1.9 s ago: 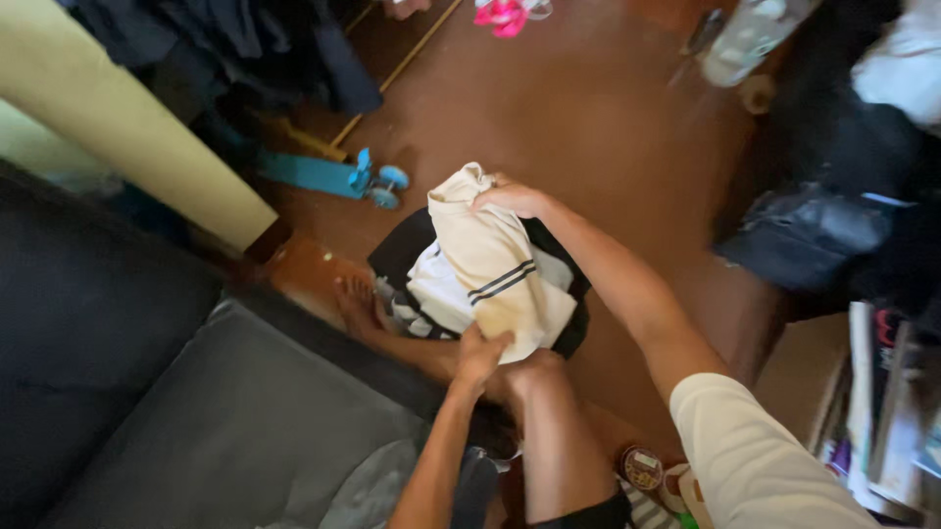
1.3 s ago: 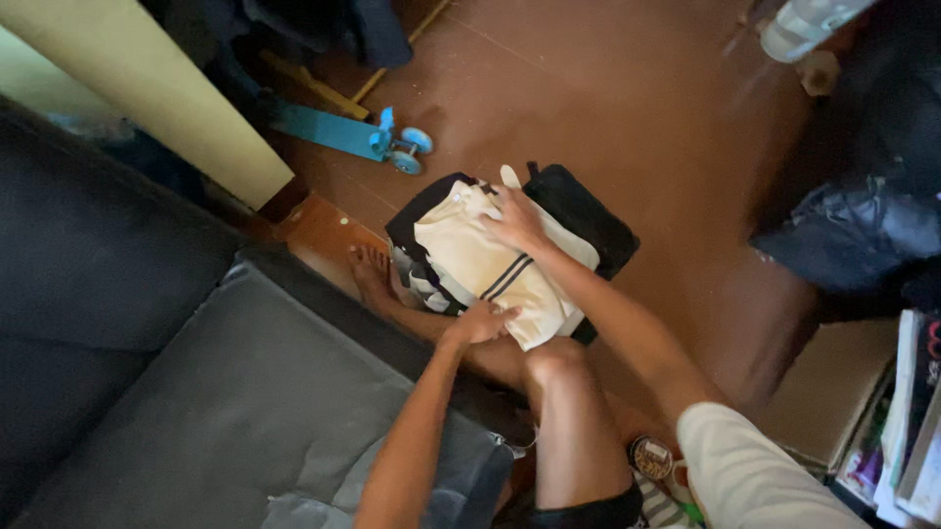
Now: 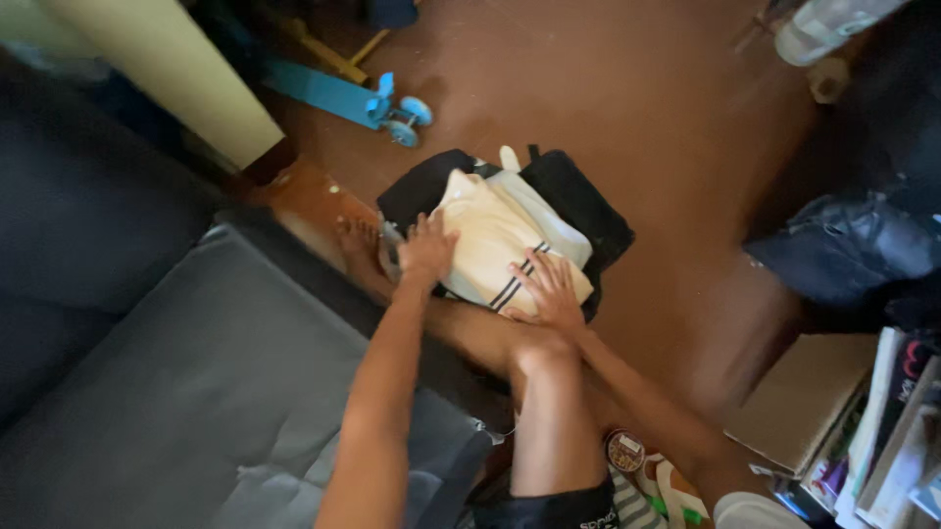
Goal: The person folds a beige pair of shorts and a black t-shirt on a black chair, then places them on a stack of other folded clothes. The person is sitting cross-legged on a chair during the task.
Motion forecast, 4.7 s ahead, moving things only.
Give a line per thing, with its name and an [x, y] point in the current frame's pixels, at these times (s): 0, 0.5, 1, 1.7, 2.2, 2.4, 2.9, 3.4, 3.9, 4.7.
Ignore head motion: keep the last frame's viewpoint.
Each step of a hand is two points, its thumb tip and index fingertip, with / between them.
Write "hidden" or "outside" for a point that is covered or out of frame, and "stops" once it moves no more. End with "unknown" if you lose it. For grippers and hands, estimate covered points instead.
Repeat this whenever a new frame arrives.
left hand: [452, 234]/[435, 210] [341, 268]/[320, 243] outside outside outside outside outside outside outside outside
right hand: [505, 313]/[511, 266] [400, 292]/[396, 247] [203, 477]/[176, 436] outside outside outside outside outside outside outside

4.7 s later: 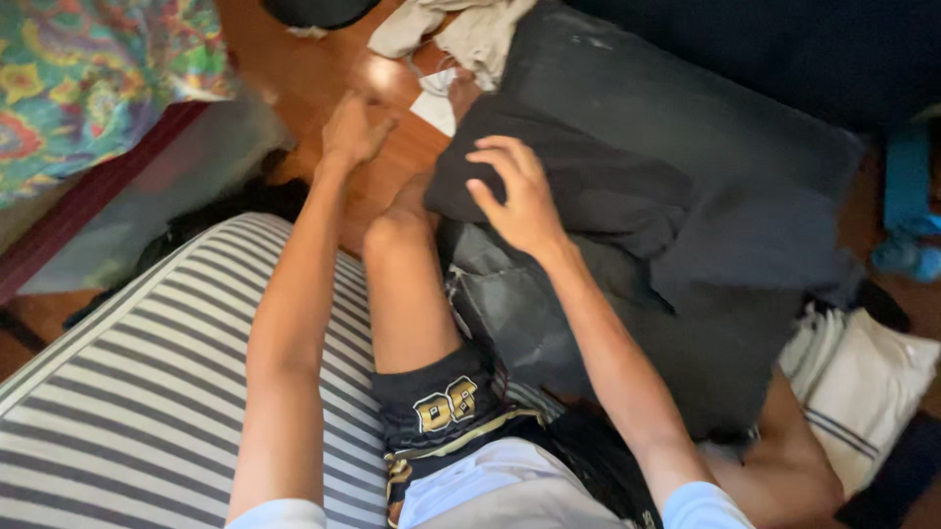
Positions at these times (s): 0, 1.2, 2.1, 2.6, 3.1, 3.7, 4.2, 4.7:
black t-shirt: [647, 206] [647, 206] [647, 206] [647, 206] [647, 206] [647, 206] [667, 218] [748, 234]
black garment with white stripes and blue trim: [206, 220] [205, 187] [663, 169] [393, 330] [82, 515] [438, 388] stops
left hand: [397, 131]/[382, 114] [368, 116]/[349, 116] [467, 145]/[466, 119] unknown
right hand: [475, 186]/[476, 160] [386, 162]/[389, 120] [933, 167]/[919, 122] [568, 228]/[576, 200] [544, 215]/[555, 195] [565, 228]/[568, 220] [743, 305]/[765, 286] outside

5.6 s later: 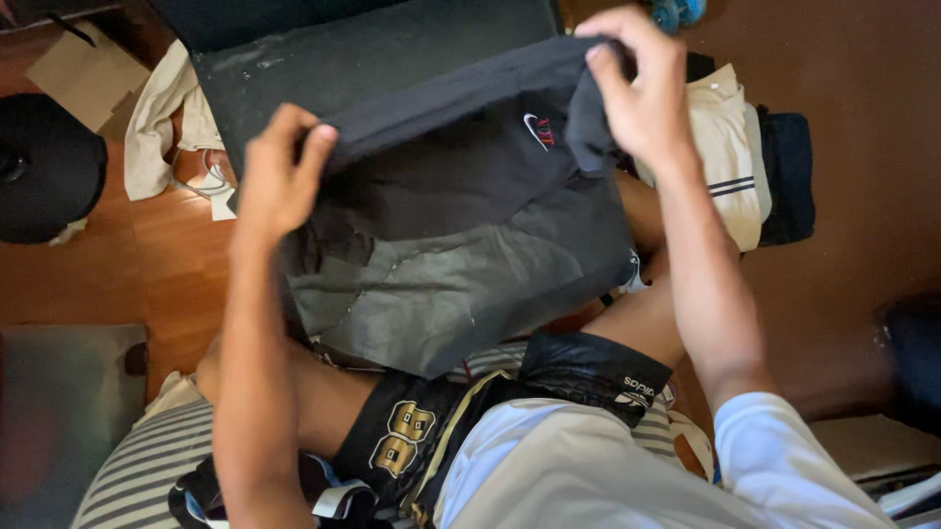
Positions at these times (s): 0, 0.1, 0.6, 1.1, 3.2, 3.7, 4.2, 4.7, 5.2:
black t-shirt: [448, 147] [448, 141] [415, 142] [291, 55] [390, 135] [405, 160] [411, 160] stops
left hand: [337, 129]/[320, 130] [321, 146]/[293, 139] [204, 140]/[199, 113] [93, 91]/[74, 89] [230, 164]/[195, 163] [256, 283]/[239, 277] [263, 306]/[218, 287] [307, 347]/[295, 311] [279, 333]/[274, 313]
right hand: [599, 51]/[588, 31] [619, 25]/[606, 16] unknown

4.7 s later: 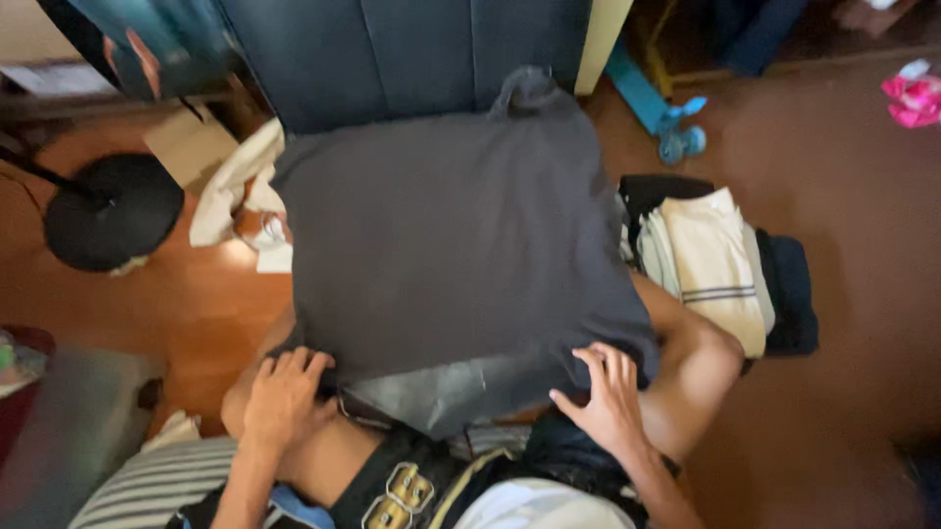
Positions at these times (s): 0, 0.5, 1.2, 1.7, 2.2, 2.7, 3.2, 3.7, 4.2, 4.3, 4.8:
black t-shirt: [453, 242] [455, 242] [454, 248] [450, 226] [456, 236] [450, 222] [467, 226] [453, 226] [446, 231] stops
left hand: [333, 398]/[329, 362] [309, 382]/[308, 362] [265, 343]/[274, 334] [282, 252]/[276, 249] [288, 254]/[277, 243] [290, 307]/[287, 310] [297, 319]/[277, 296] [295, 313]/[281, 295] [294, 262]/[289, 261] [287, 256]/[283, 252] [277, 252]/[267, 242]
right hand: [565, 385]/[584, 354] [613, 371]/[610, 354] [660, 322]/[647, 309] [565, 182]/[574, 168] [563, 175]/[571, 163] [629, 247]/[635, 243] [630, 279]/[643, 254] [679, 267]/[664, 246] [546, 206]/[533, 196] [544, 194]/[539, 189] [545, 172]/[543, 162]

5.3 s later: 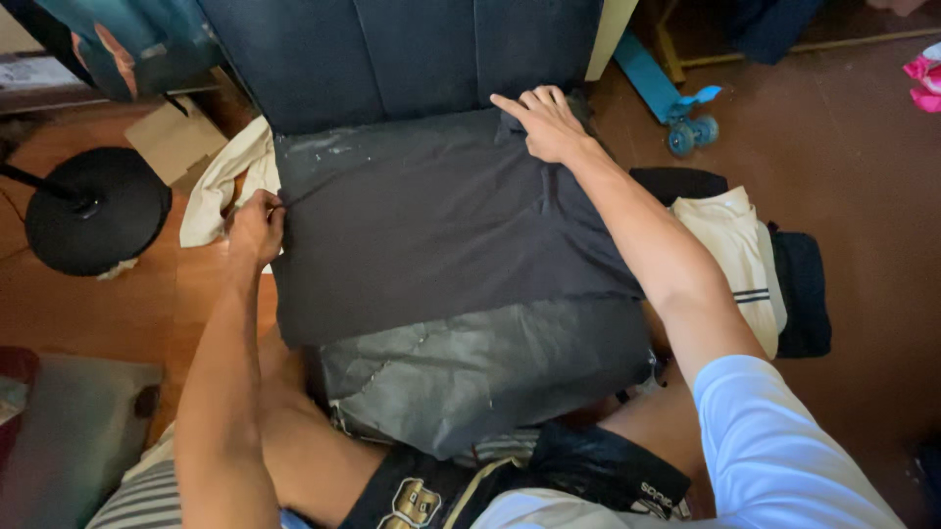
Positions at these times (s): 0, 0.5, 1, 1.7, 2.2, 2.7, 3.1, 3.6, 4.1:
black t-shirt: [448, 235] [449, 231] [447, 224] [464, 218] [469, 233] [476, 227] [485, 237] [474, 221] [474, 221]
left hand: [282, 213]/[274, 203] [273, 198]/[266, 190] [247, 172]/[234, 160] [409, 226]/[409, 215] [569, 193]/[569, 175] [561, 173]/[549, 160] [572, 253]/[575, 242] [486, 229]/[486, 225] [374, 268]/[370, 231]
right hand: [533, 131]/[499, 98] [530, 129]/[529, 107] [534, 126]/[531, 104] [612, 187]/[611, 164] [622, 177]/[627, 158] [633, 162]/[640, 143] [660, 243]/[663, 234] [637, 235]/[637, 228] [569, 226]/[578, 200]

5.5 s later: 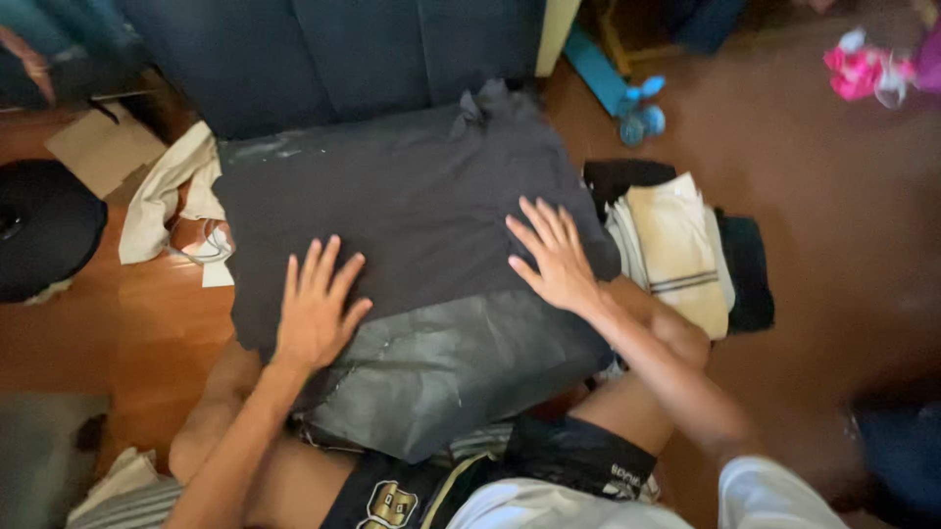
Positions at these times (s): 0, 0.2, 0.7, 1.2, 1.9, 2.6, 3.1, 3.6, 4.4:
left hand: [359, 295]/[345, 253] [370, 305]/[336, 247] [388, 289]/[346, 236] [418, 273]/[397, 220] [367, 263]/[348, 221] [239, 284]/[205, 291] [265, 274]/[241, 249] [343, 282]/[316, 245] [346, 275]/[317, 240]
right hand: [517, 252]/[517, 214] [516, 262]/[524, 213] [519, 258]/[527, 209] [523, 255]/[529, 208] [420, 262]/[405, 223] [579, 210]/[591, 212] [561, 207]/[579, 176] [501, 253]/[505, 208] [524, 234]/[527, 197]

